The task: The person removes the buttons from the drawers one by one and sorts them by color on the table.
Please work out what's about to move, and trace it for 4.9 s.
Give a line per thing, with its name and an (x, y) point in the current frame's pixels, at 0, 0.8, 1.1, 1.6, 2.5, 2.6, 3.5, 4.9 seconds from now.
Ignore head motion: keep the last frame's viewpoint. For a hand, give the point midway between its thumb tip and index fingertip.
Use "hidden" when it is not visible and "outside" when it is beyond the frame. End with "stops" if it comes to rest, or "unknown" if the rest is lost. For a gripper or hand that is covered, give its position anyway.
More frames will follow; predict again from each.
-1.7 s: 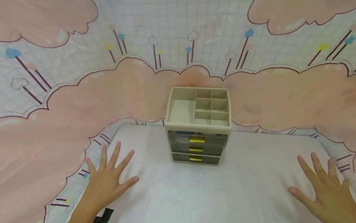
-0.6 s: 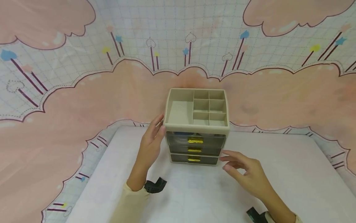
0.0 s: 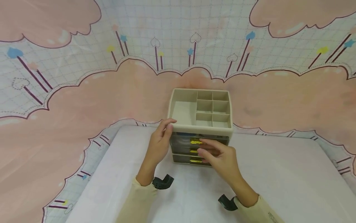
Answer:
translucent gray drawer with gold handle: (197, 141) (197, 143) (199, 145) (199, 151) (199, 156) stops
blue button with white base: hidden (184, 144) (184, 144) (184, 144) (184, 144) (184, 144) (183, 154) (183, 154)
right hand: (196, 146) (192, 146) (193, 154) (193, 166) (193, 178) (195, 179) (177, 152) (179, 155)

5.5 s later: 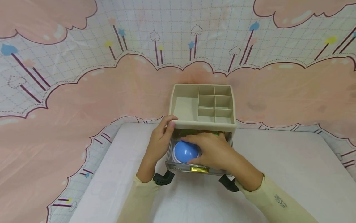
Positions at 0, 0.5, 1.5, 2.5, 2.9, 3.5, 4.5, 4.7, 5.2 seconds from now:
blue button with white base: (186, 152) (186, 151) (225, 141) (250, 150) (245, 153) stops
right hand: (180, 151) (180, 151) (221, 139) (245, 147) (240, 151) (238, 154) (242, 144) (247, 137) (214, 146)

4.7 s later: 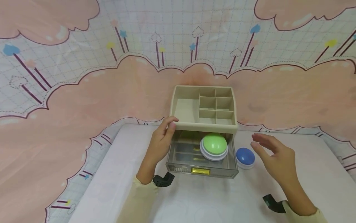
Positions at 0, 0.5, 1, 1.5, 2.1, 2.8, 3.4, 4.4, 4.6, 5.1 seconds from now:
green button with white base: (214, 146) (214, 146) (213, 146) (210, 151) (208, 151) (231, 145) (265, 148) (263, 175) (261, 178) (259, 183)
right hand: (248, 139) (215, 148) (199, 146) (200, 153) (198, 151) (223, 146) (257, 147) (253, 174) (251, 177) (248, 180)

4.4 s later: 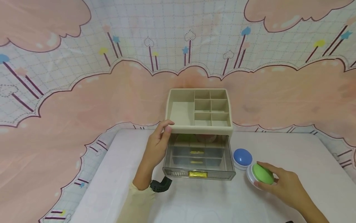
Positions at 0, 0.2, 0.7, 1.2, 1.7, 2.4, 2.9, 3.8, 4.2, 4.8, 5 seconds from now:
translucent gray drawer with gold handle: (199, 158) (199, 158) (199, 158) (199, 158) (199, 158) (199, 158) (199, 158) (199, 158) (199, 156) (199, 148) (198, 146)
green button with white base: (260, 175) (259, 179) (257, 184) (254, 182) (253, 182) (252, 183) (252, 184) (250, 192) stops
right hand: (251, 174) (249, 178) (246, 181) (246, 181) (244, 180) (243, 182) (244, 180) (215, 171) (211, 171) (208, 154) (208, 149)

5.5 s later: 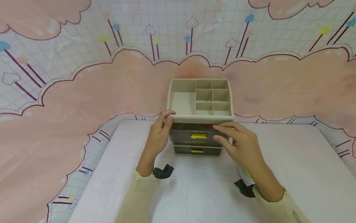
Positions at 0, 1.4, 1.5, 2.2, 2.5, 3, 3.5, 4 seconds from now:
translucent gray drawer with gold handle: (198, 144) (198, 144) (198, 144) (198, 144) (197, 141) (197, 145) (198, 153) (198, 155)
right hand: (210, 133) (196, 129) (196, 130) (195, 144) (194, 143) (195, 149) (195, 166) (193, 167)

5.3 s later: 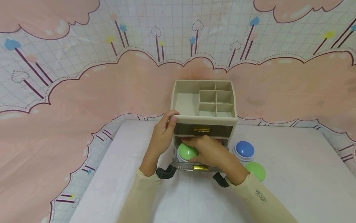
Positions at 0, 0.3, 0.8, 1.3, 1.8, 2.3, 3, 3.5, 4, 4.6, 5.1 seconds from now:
green button with white base: (188, 152) (188, 150) (195, 147) (244, 146) (278, 157) (282, 169) (279, 173) stops
right hand: (181, 152) (180, 150) (189, 145) (241, 145) (273, 156) (276, 167) (272, 170) (271, 171) (250, 159) (213, 153) (196, 148)

